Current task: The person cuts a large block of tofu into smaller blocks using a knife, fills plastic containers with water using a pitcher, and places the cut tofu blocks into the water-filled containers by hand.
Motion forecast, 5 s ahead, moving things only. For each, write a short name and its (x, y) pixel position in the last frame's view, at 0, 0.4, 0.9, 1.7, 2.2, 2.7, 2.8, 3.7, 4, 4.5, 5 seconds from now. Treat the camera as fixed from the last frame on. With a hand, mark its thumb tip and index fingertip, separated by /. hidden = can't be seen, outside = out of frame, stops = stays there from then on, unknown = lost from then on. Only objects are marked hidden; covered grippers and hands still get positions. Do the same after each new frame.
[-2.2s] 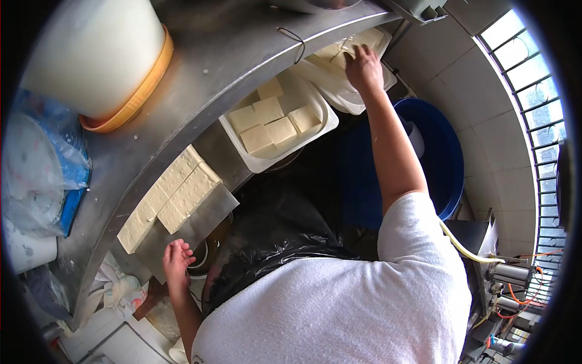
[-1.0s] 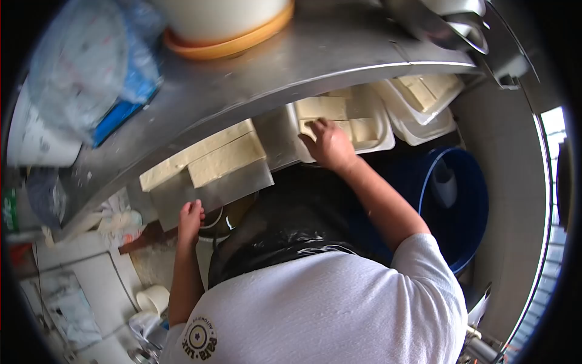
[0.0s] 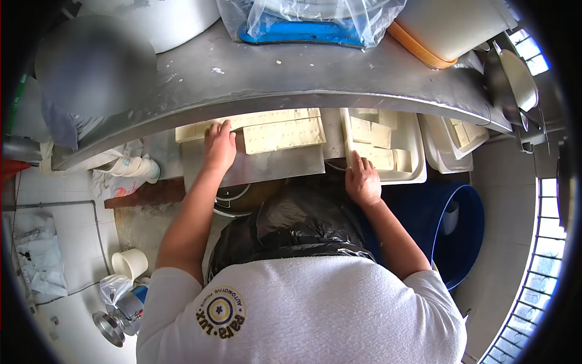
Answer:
white tub of tofu in water: (382, 144) (372, 151) (376, 149) (399, 145) (387, 143) (402, 154) (402, 154) (402, 154) (402, 154) (402, 154) (392, 156)
left hand: (232, 134)/(229, 123) (236, 176)/(232, 174) (227, 177)/(238, 189) (297, 174)/(295, 182) (339, 168)/(332, 176) (347, 156)/(339, 162) (400, 144)/(391, 147) (440, 119)/(438, 117) (437, 112)/(433, 111) (405, 182)/(397, 186) (338, 182)/(333, 191)
right hand: (350, 170)/(356, 152) (339, 183)/(345, 162) (340, 184)/(346, 165) (425, 169)/(440, 165) (426, 160)/(433, 159) (435, 164)/(441, 169) (452, 169)/(455, 178) (449, 156)/(446, 160) (445, 157)/(443, 162) (446, 153)/(445, 158) (399, 174)/(400, 164)

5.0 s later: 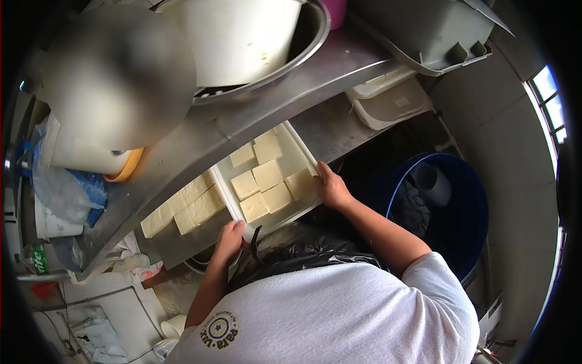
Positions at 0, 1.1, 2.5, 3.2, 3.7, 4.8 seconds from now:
white tub of tofu in water: (266, 177) (240, 191) (226, 225) stops
left hand: (242, 220)/(246, 228) (220, 221)/(223, 227) (282, 347)/(291, 340) outside outside outside
right hand: (315, 179)/(320, 163) (286, 176)/(287, 155) (270, 357)/(269, 356) outside outside outside

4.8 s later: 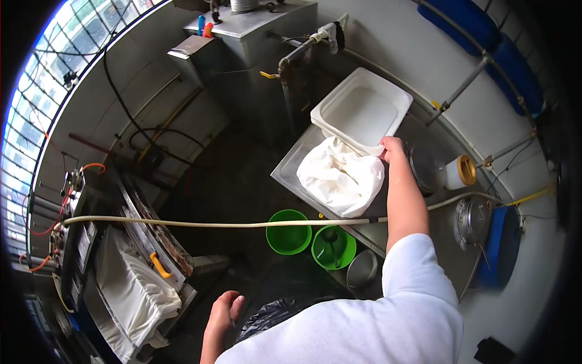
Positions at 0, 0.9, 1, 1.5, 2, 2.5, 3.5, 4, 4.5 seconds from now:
white plastic tub: (362, 109) (274, 61) (52, 216) outside outside outside (79, 342) stops
left hand: (242, 299)/(238, 296) outside outside outside outside outside outside outside (92, 363)/outside
right hand: (379, 140)/(379, 139) (371, 128)/(373, 125) (219, 283)/(241, 252) outside outside outside (77, 351)/(75, 342) (91, 352)/(93, 352) (77, 314)/(78, 309)

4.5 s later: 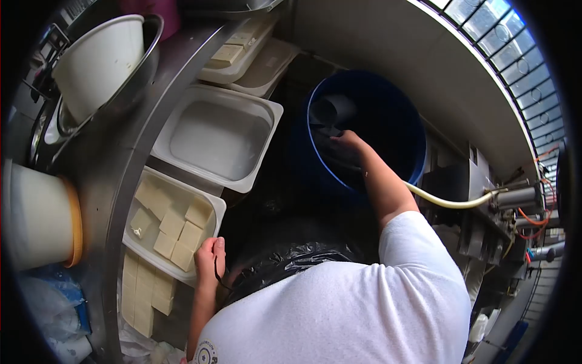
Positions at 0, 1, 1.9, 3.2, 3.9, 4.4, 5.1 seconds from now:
white plastic pitcher: (333, 110) (342, 130) (345, 120) (357, 135) (332, 145) (344, 115) (311, 89)
left hand: (221, 238)/(221, 244) (272, 177)/(251, 162) (263, 169)/(249, 166) (273, 174)/(261, 183) (262, 168)/(252, 177) (268, 175)/(255, 175) (264, 168)/(257, 166)
right hand: (330, 137)/(337, 136) (338, 124)/(341, 116) (349, 105)/(345, 86) (348, 139)/(345, 130) (327, 139)/(334, 131) (345, 102)/(343, 86) (267, 138)/(264, 137)

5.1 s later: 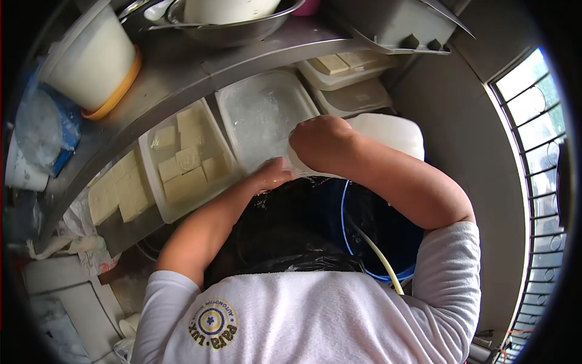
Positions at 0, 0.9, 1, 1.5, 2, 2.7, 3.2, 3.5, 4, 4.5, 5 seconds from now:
white tub of tofu in water: (186, 159) (186, 159) (188, 168) (188, 177) (186, 181) (182, 184) stops
white plastic tub: (268, 118) (255, 147) stops
white plastic pitcher: (377, 141) (310, 239) stops
tofu block: hidden (127, 208) (127, 208) (130, 207) (124, 214) (159, 183) (178, 165) hidden hidden hidden hidden
tofu block: hidden (139, 199) (139, 199) (139, 199) (139, 199) (139, 199) (138, 197) (143, 201) (141, 200) (134, 208) (131, 189)
left hand: (294, 175)/(290, 170) (122, 209)/(124, 212) (117, 210)/(118, 213) (119, 198)/(128, 203) (118, 208)/(124, 205) (122, 199)/(128, 199) (139, 187)/(138, 193) (133, 190)/(139, 193) (139, 187)/(140, 186) (127, 205)/(133, 202) (120, 182)/(127, 175)
right hand: (316, 152)/(313, 150) (224, 188)/(221, 177) (180, 208)/(180, 196) (157, 226)/(157, 206) (156, 224)/(157, 205) (161, 167)/(159, 168) (172, 145)/(173, 143) (176, 139)/(176, 133) (204, 141)/(203, 131) (202, 151)/(211, 140) (135, 178)/(138, 169)

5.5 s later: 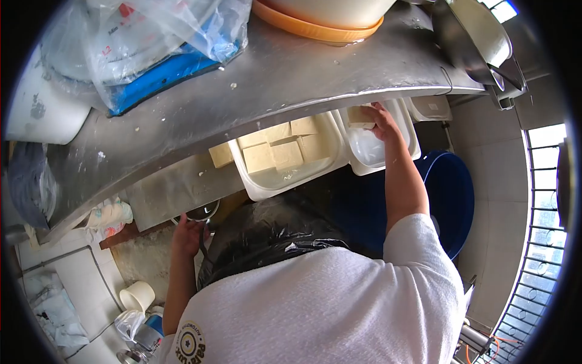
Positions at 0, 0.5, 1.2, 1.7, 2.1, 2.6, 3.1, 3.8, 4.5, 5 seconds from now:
tofu block: (117, 189) (117, 189) (117, 189) (131, 185) (126, 188) (135, 209) (170, 206) (147, 225) (164, 202) (290, 166)
left hand: (188, 213)/(196, 217) (183, 208)/(188, 207) (194, 169)/(198, 171) (121, 164)/(117, 164) (121, 169)/(123, 173) (130, 202)/(131, 200) (165, 198)/(172, 191) (142, 220)/(150, 209) (160, 188)/(173, 178) (269, 144)/(282, 137)
right hand: (362, 107)/(363, 102) (353, 113)/(357, 110) (211, 176)/(212, 168) (233, 186)/(227, 174) (233, 186)/(227, 174) (232, 184)/(228, 169) (187, 198)/(183, 182) (180, 198)/(177, 191) (194, 190)/(187, 178) (310, 163)/(299, 150)

